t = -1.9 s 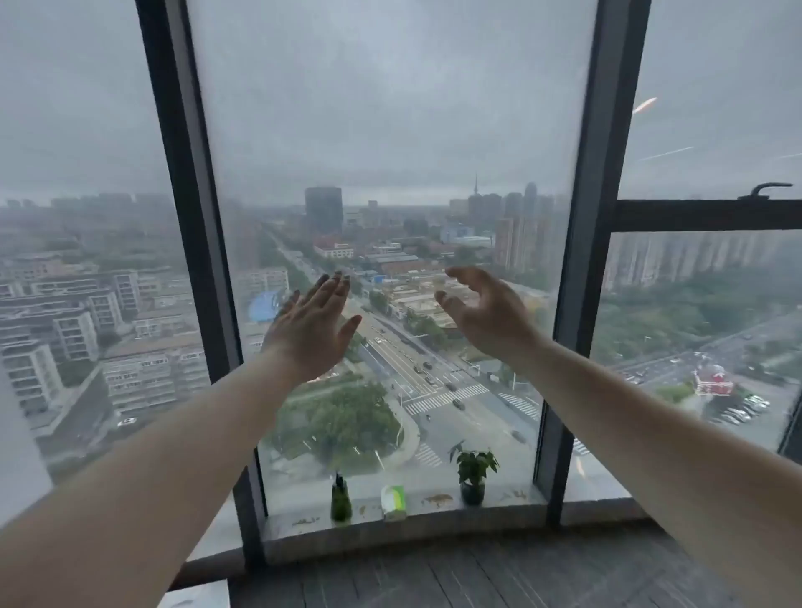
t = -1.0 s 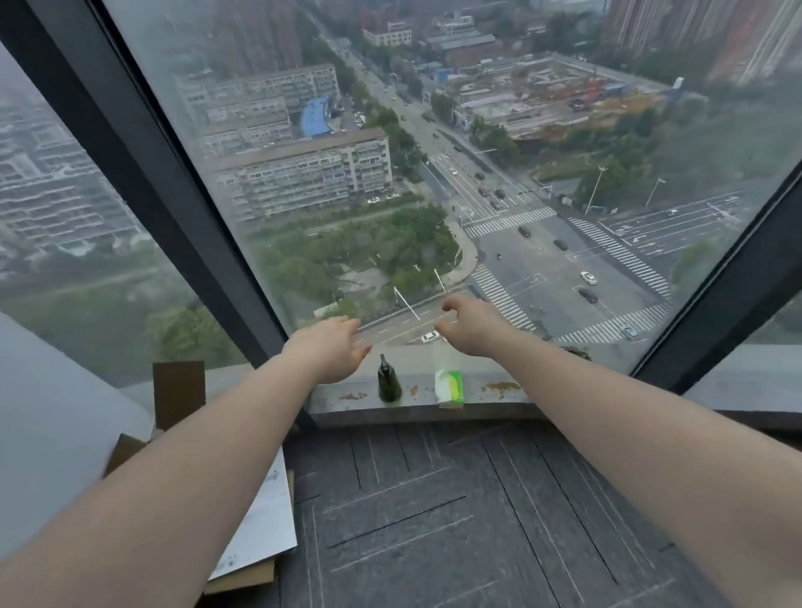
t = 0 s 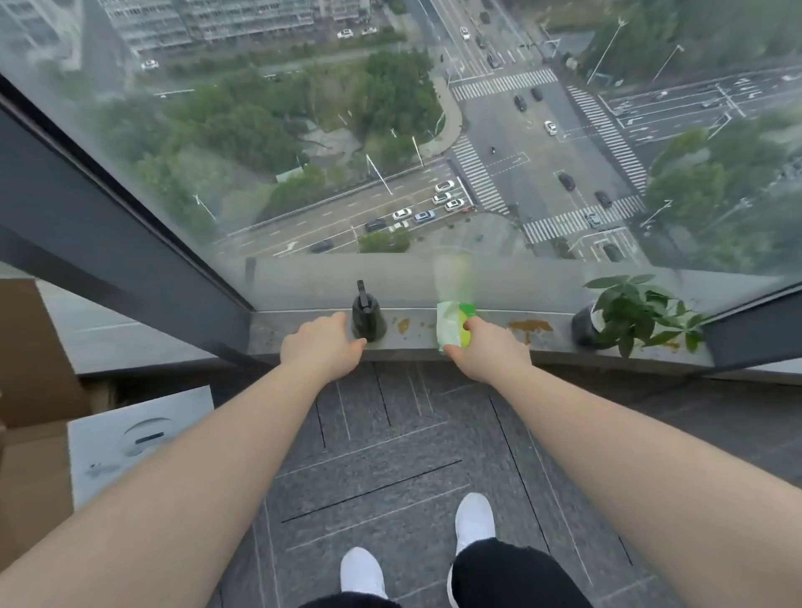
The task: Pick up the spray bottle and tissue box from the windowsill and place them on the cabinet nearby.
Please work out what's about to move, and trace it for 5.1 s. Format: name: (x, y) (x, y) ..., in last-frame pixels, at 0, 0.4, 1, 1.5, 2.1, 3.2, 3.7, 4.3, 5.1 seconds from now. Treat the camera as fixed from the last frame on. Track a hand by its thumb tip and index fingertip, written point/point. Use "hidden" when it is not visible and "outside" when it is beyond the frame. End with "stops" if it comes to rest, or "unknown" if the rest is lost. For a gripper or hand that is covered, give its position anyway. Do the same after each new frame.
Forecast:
green spray bottle: (367, 315) (367, 315) (365, 310) (366, 314) (352, 278) hidden hidden hidden hidden
green tissue pack: (455, 325) (455, 325) (456, 326) (455, 328) (465, 308) hidden hidden hidden hidden
left hand: (362, 337)/(342, 319) (383, 343)/(339, 317) (387, 324)/(349, 306) (384, 321)/(362, 313) (383, 291)/(343, 266) unknown
right hand: (444, 344)/(464, 332) (435, 357)/(477, 334) (432, 349)/(480, 325) (444, 346)/(480, 324) (454, 343)/(505, 296) unknown

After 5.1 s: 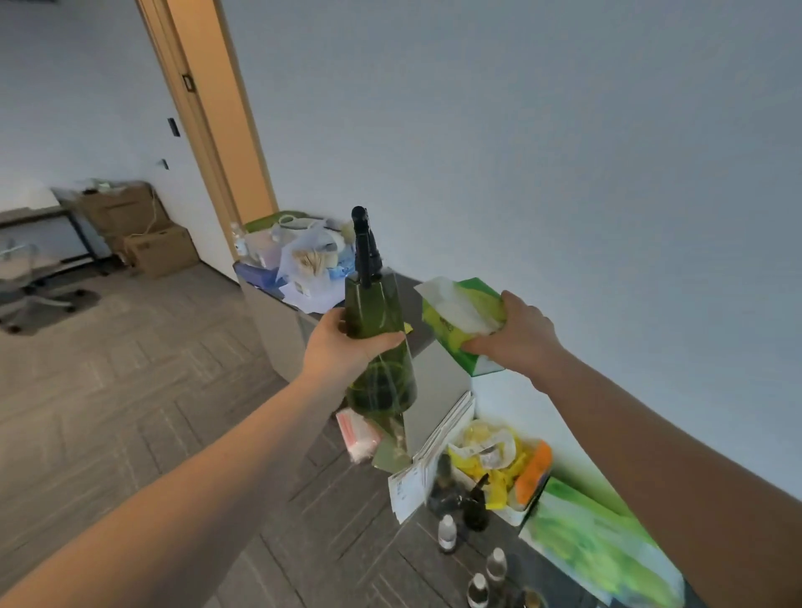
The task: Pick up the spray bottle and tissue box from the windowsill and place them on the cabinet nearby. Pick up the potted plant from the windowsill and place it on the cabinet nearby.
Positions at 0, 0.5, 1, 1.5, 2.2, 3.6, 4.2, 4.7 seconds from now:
green spray bottle: (375, 323) (310, 252) (327, 223) (360, 213) (387, 232) (385, 230) hidden hidden
green tissue pack: (465, 322) (386, 262) (381, 240) (398, 233) (413, 254) (414, 247) hidden hidden
left hand: (404, 328)/(362, 308) (338, 270)/(321, 261) (347, 241)/(336, 234) (382, 240)/(379, 234) (405, 267)/(404, 260) (469, 287)/(465, 291) outside unknown
right hand: (459, 342)/(490, 311) (391, 278)/(418, 263) (387, 257)/(411, 250) (414, 259)/(436, 255) (424, 287)/(450, 281) (477, 311)/(502, 318) outside unknown

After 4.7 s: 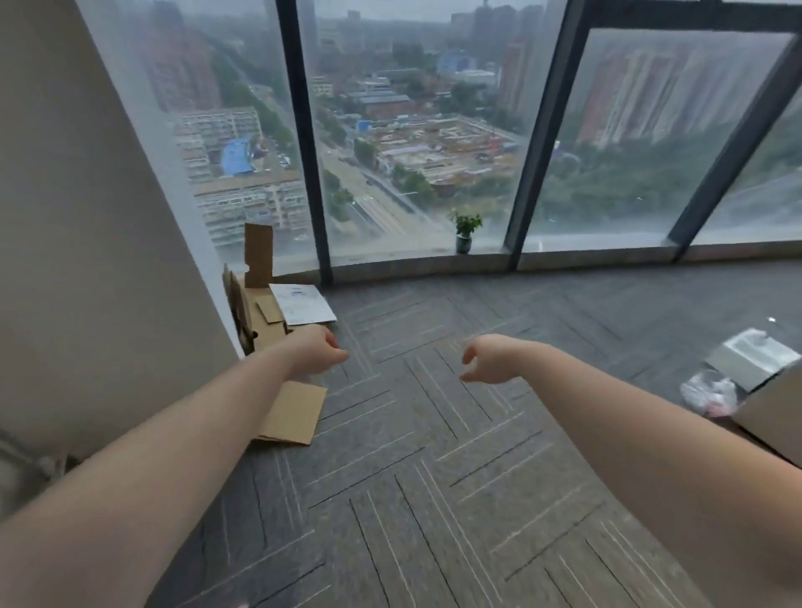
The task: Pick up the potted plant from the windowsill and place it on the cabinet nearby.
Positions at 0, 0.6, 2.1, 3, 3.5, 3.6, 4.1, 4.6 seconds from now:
left hand: (351, 353)/(341, 354) (403, 255)/(393, 260) (446, 164)/(441, 169) (452, 191)/(447, 193) (460, 235)/(454, 235) (460, 240)/(452, 239) (462, 246)/(455, 241) (463, 234)/(456, 232)
right hand: (462, 375)/(470, 364) (473, 281)/(476, 281) (488, 179)/(490, 184) (479, 194)/(481, 198) (479, 237)/(482, 239) (477, 242)/(481, 242) (467, 246)/(471, 241) (468, 234)/(469, 235)

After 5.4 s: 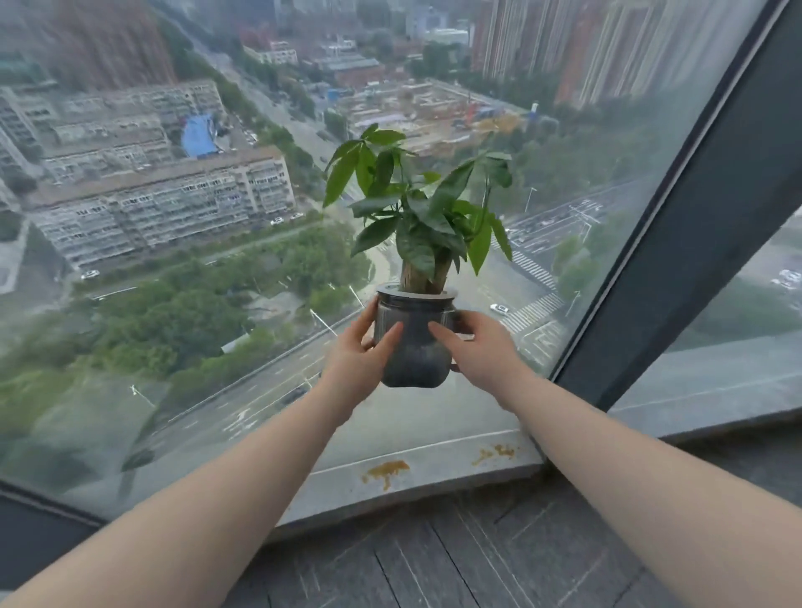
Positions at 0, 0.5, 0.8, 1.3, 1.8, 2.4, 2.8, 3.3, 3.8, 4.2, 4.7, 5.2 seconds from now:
potted plant: (417, 270) outside hidden hidden hidden hidden hidden hidden hidden hidden hidden hidden
left hand: (398, 326)/(380, 294) (69, 168)/(8, 103) unknown
right hand: (429, 319)/(433, 323) (184, 138)/(250, 201) unknown

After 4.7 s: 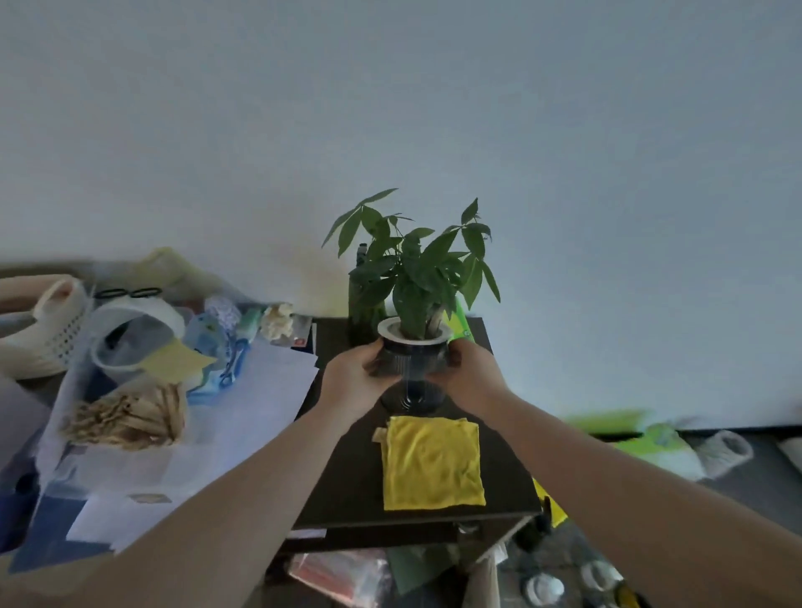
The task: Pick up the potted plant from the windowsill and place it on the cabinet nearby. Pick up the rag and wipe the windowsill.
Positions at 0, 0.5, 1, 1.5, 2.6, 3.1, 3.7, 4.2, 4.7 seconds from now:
potted plant: (414, 311) (402, 321) (397, 335) (402, 337) (402, 337) hidden hidden hidden hidden
yellow rag: (432, 461) (432, 461) (432, 461) (432, 465) (778, 478) hidden hidden hidden hidden
left hand: (403, 376)/(392, 350) (389, 378)/(385, 357) (388, 392)/(383, 374) (413, 433)/(396, 404) (741, 447)/(723, 421) unknown
right hand: (420, 368)/(434, 361) (419, 379)/(428, 358) (426, 387)/(428, 369) (444, 444)/(454, 407) outside unknown

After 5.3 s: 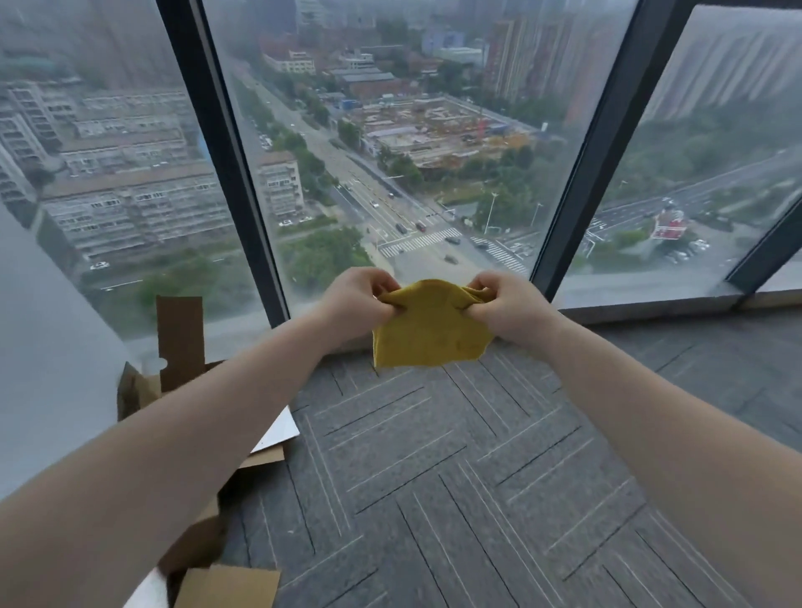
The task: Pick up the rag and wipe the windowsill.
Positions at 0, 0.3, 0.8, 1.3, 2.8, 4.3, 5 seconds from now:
yellow rag: (430, 325) (395, 281) (331, 232) (326, 229) (313, 330) (340, 325) (361, 322)
left hand: (398, 306)/(404, 299) (366, 268)/(371, 262) (311, 228)/(314, 225) (308, 226)/(310, 222) (294, 335)/(296, 334) (319, 335)/(317, 332) (347, 322)/(345, 319)
right hand: (472, 307)/(463, 304) (426, 267)/(420, 266) (355, 225)/(347, 224) (344, 224)/(339, 224) (315, 332)/(313, 329) (331, 332)/(328, 323) (352, 327)/(350, 317)

